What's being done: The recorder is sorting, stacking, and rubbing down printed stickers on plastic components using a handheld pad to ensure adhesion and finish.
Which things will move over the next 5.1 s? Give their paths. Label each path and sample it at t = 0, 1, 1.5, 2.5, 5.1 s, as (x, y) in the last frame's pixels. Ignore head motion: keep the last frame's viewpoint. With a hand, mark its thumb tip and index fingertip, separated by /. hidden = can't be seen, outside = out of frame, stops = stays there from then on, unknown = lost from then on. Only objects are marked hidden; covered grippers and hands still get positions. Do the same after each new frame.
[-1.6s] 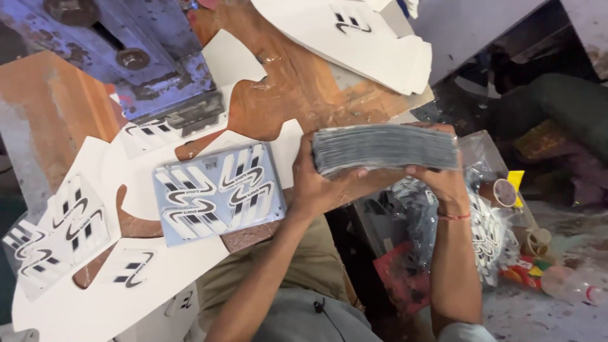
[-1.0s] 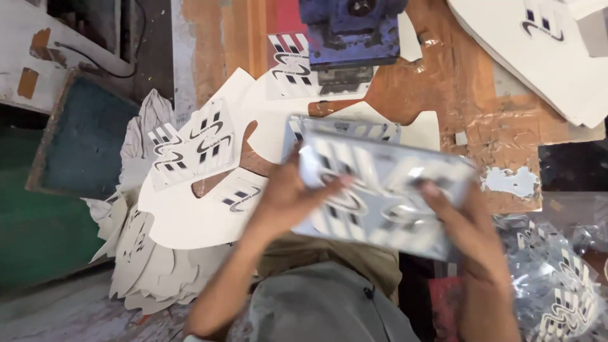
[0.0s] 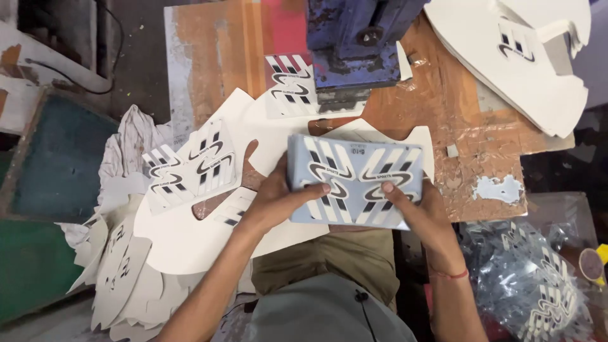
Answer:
thick stack of blue sticker sheets: (355, 182) (174, 34) (207, 38) (212, 40) (212, 40)
left hand: (325, 188)/(300, 150) (153, 54)/(164, 47) (182, 39)/(189, 51) outside (314, 64)/(285, 45)
right hand: (386, 186)/(396, 171) (232, 40)/(248, 12) outside outside (448, 229)/(451, 224)

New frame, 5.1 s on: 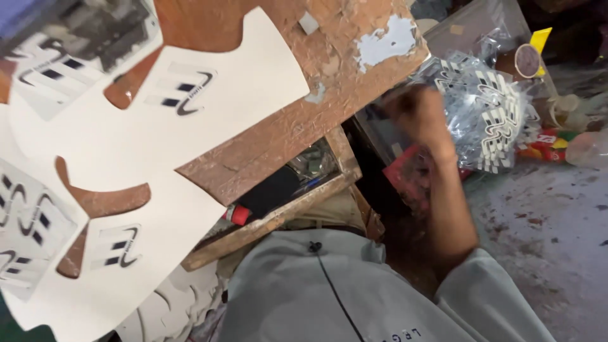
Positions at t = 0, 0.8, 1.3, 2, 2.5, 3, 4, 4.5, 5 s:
thin stack of blue sticker sheets: hidden outside outside outside (339, 61) (327, 50) stops
small black rubbing pad: (391, 106) (456, 79) (468, 79) (503, 79) (509, 90) (409, 67) (363, 80) outside (341, 18)
left hand: outside outside outside outside (319, 73)/(304, 47) (310, 10)/outside (311, 6)/outside (307, 15)/outside (307, 27)/outside
right hand: (381, 121)/(383, 113) (458, 76)/(453, 77) unknown

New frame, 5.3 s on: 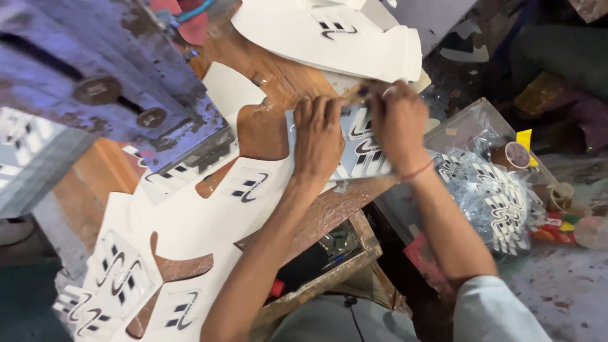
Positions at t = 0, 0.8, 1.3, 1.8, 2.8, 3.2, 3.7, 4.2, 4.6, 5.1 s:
small black rubbing pad: (372, 93) (465, 177) (444, 187) (404, 157) (374, 161) (353, 136) (449, 141) (447, 182) (447, 182) (409, 168)
clear printed sticker sheet: (350, 144) (335, 147) (251, 204) (220, 204) (220, 204) (220, 204) (220, 204) (220, 204) (220, 204) hidden
clear printed sticker sheet: hidden hidden hidden (344, 139) (344, 139) (344, 139) (344, 139) (346, 140) (348, 149) (220, 207)
left hand: (335, 129)/(343, 103) (302, 118)/(313, 104) (226, 190)/(239, 165) (331, 121)/(314, 92) (321, 122)/(325, 102) (322, 125)/(330, 100) (325, 125)/(323, 108) (325, 114)/(323, 111) (298, 153)/(315, 138) (312, 147)/(297, 102)
right hand: (372, 99)/(379, 101) (474, 178)/(474, 162) (448, 187)/(447, 164) (400, 166)/(401, 145) (369, 165)/(369, 148) (348, 132)/(354, 127) (453, 138)/(453, 129) (453, 185)/(454, 174) (452, 185)/(455, 174) (412, 167)/(416, 155)

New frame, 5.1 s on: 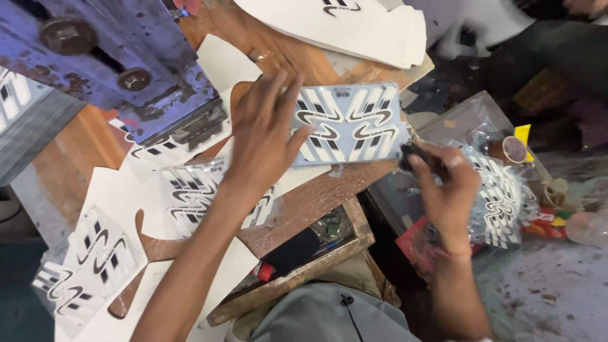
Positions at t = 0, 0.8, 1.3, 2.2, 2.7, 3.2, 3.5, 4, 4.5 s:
small black rubbing pad: (411, 157) (394, 120) (347, 119) (444, 170) (457, 182) (420, 178) (419, 150) (386, 132) (373, 155)
clear printed sticker sheet: (344, 124) (344, 124) (344, 124) (347, 125) (281, 197) (205, 194) stops
left hand: (312, 130)/(299, 80) (333, 100)/(331, 76) (331, 98)/(327, 78) (333, 94)/(332, 85) (229, 179)/(240, 165) (295, 136)/(282, 92) (332, 88)/(319, 62) (328, 90)/(327, 78) (324, 93)/(328, 78)
right hand: (414, 155)/(419, 143) (387, 123)/(395, 117) (343, 124)/(349, 116) (451, 169)/(452, 164) (458, 184)/(460, 181) (429, 180)/(429, 172) (417, 154)/(421, 145) (379, 132)/(387, 127) (372, 152)/(376, 146)

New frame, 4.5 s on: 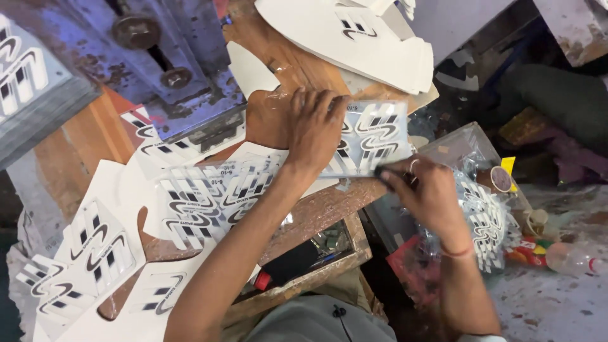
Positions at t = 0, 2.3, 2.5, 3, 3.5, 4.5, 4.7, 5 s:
small black rubbing pad: (386, 174) (361, 181) (347, 175) (358, 181) (372, 165) (413, 150) (405, 139) (393, 156)
left hand: (342, 112)/(345, 98) (289, 253)/(273, 231) (289, 253)/(275, 238) (288, 261)/(285, 238) (292, 256)/(294, 235) (342, 110)/(325, 74) (352, 116)/(340, 92) (351, 115)/(349, 91)
right hand: (385, 171)/(388, 166) (368, 180)/(362, 174) (352, 173)/(344, 168) (360, 182)/(355, 177) (373, 163)/(365, 164) (417, 148)/(425, 136) (398, 136)/(406, 127) (392, 153)/(399, 148)

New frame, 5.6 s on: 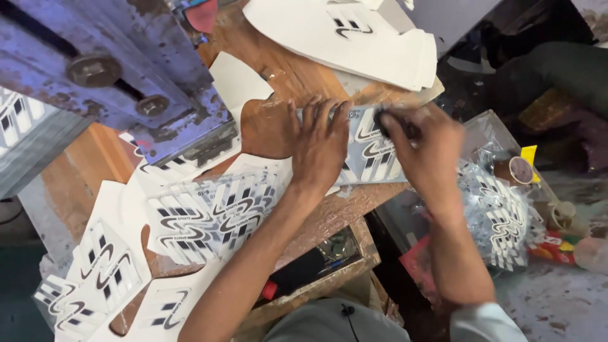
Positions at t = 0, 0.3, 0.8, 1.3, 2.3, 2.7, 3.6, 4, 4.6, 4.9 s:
small black rubbing pad: (386, 122) (363, 149) (377, 216) (441, 206) (411, 141) (420, 178) (366, 164) (447, 133) (437, 169) (401, 168)
clear printed sticker sheet: (356, 144) (356, 144) (356, 144) (232, 216) (216, 215) (216, 215) (216, 215) (216, 215) hidden hidden
clear printed sticker sheet: hidden hidden hidden (362, 148) (362, 148) (362, 148) (362, 148) (361, 156) (213, 217) (213, 217)
left hand: (347, 127)/(348, 103) (347, 128)/(346, 102) (346, 126)/(344, 109) (226, 206)/(236, 174) (353, 124)/(352, 101) (354, 125)/(354, 104) (350, 124)/(356, 109) (349, 124)/(350, 113) (322, 159)/(312, 117) (352, 120)/(342, 98)
right hand: (380, 128)/(384, 120) (361, 148)/(363, 145) (374, 210)/(371, 201) (449, 218)/(444, 197) (403, 141)/(410, 143) (412, 186)/(412, 172) (363, 161)/(364, 154) (434, 127)/(440, 119) (432, 172)/(438, 160) (391, 172)/(397, 161)

